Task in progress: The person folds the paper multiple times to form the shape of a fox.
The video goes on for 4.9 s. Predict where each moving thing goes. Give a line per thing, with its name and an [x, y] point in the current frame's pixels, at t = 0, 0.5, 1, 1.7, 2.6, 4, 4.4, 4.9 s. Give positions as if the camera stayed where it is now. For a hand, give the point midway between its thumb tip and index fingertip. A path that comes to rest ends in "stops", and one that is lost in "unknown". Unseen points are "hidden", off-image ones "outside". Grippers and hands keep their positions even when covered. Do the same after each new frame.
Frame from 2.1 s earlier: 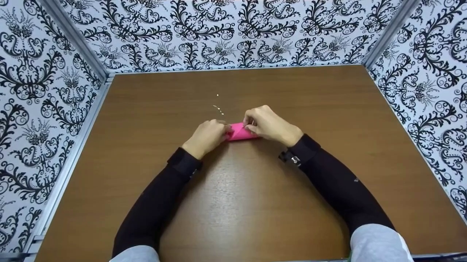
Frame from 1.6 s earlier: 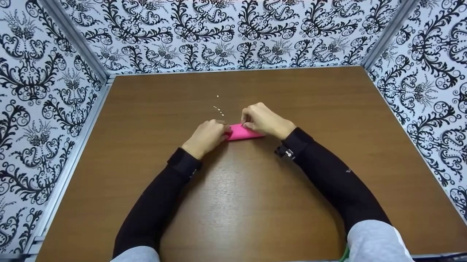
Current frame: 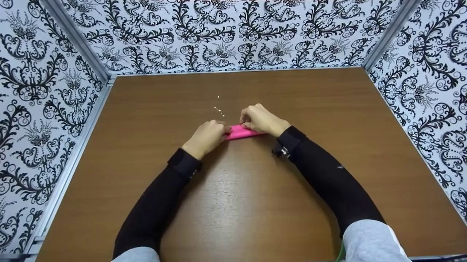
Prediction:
left hand: [231, 137] [230, 137] [230, 137] [230, 137] [240, 132] [242, 138] stops

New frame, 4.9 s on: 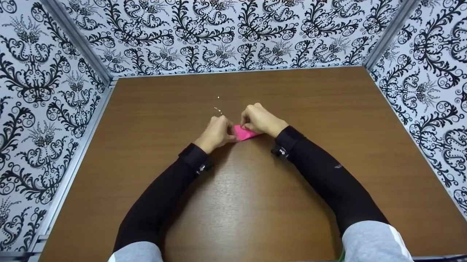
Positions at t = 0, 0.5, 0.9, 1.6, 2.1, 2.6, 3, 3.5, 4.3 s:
left hand: [239, 140] [235, 141] [228, 143] [228, 141] [235, 137] [236, 142] stops
right hand: [244, 128] [244, 128] [244, 128] [243, 128] [244, 128] [244, 128] [243, 128] [247, 125] [245, 140]

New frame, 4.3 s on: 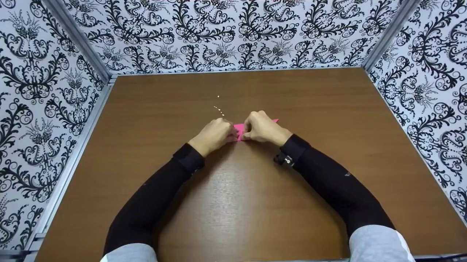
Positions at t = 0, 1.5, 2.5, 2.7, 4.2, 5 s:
right hand: [244, 140] [259, 138] [270, 136] [270, 136] [274, 122] [274, 122]

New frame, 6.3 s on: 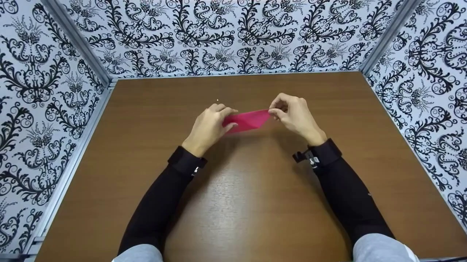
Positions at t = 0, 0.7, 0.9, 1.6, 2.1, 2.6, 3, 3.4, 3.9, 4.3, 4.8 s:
pink origami paper: [243, 122] [239, 120] [238, 120] [239, 116] [243, 115] [245, 114] [246, 114] [245, 113] [243, 110] [240, 107] [237, 104]
left hand: [238, 120] [233, 121] [233, 121] [234, 117] [241, 115] [242, 117] [244, 118] [244, 117] [242, 113] [238, 111] [234, 108]
right hand: [271, 112] [265, 110] [264, 108] [265, 100] [260, 105] [259, 109] [259, 110] [257, 112] [251, 119] [248, 124] [247, 127]

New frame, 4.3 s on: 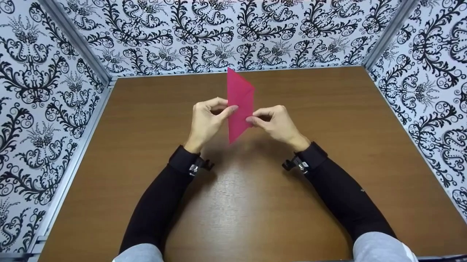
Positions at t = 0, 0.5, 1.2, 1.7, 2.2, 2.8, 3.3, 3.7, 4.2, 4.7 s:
pink origami paper: [240, 105] [237, 102] [236, 102] [234, 104] [237, 115] [239, 128] [242, 133] [243, 131] [246, 131] [249, 131]
left hand: [238, 108] [233, 106] [233, 107] [232, 108] [235, 115] [239, 128] [240, 132] [238, 130] [236, 126] [240, 130]
right hand: [248, 122] [247, 125] [247, 125] [252, 114] [259, 104] [262, 100] [260, 113] [262, 114] [268, 114] [272, 118]

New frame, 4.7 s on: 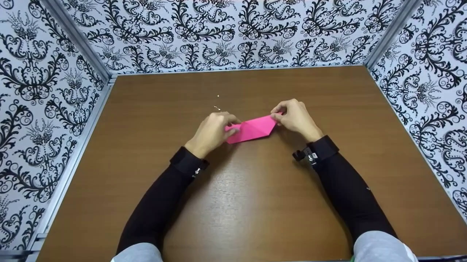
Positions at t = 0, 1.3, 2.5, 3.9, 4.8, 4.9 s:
left hand: [241, 129] [244, 141] stops
right hand: [273, 117] [276, 123] [277, 123] [264, 138] [256, 149] [256, 150]

